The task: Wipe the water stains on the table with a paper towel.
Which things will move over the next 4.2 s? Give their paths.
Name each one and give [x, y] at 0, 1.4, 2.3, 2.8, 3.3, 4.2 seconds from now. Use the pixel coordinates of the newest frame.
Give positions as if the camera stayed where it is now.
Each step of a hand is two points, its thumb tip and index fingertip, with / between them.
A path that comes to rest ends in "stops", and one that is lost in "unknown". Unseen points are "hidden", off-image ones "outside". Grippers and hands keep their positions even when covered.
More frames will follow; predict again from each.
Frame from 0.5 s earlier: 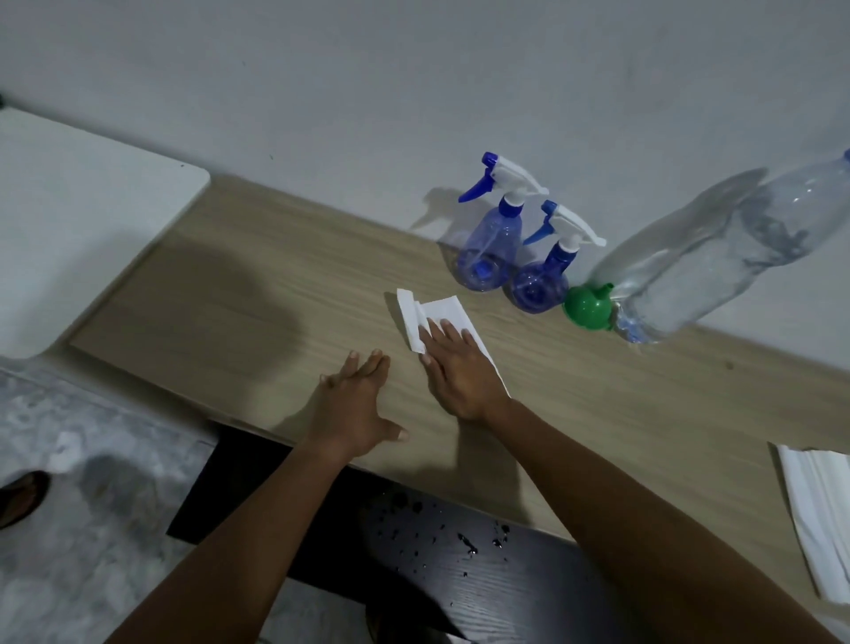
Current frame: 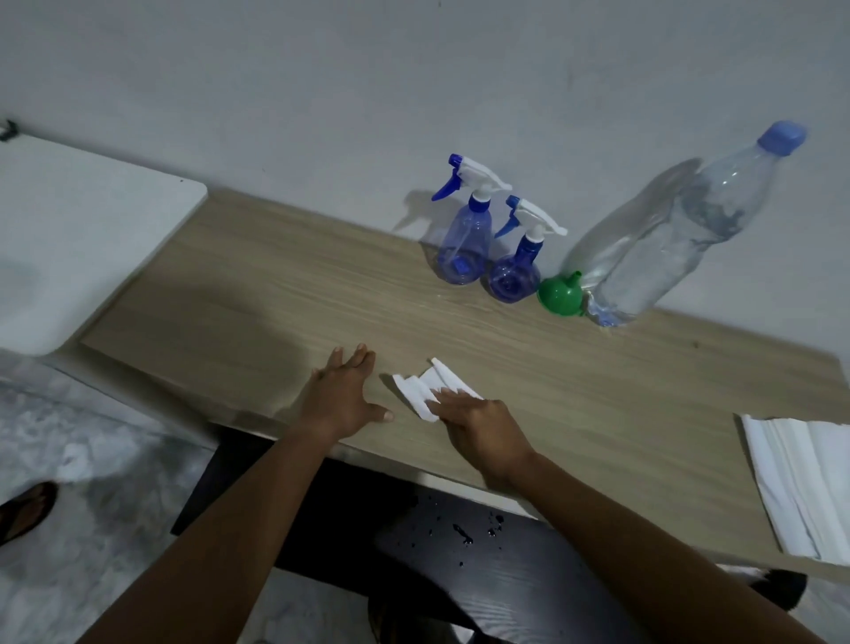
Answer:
white paper towel: [430, 389] [537, 493] [458, 311] [428, 413] [495, 472] outside
left hand: [393, 413]/[370, 348] [462, 482]/[453, 406] [392, 457]/[395, 372] [387, 456]/[387, 367] [449, 484]/[449, 426] outside
right hand: [451, 421]/[427, 409] [550, 507]/[524, 499] [462, 332]/[465, 314] [421, 459]/[421, 410] [535, 519]/[501, 490] outside

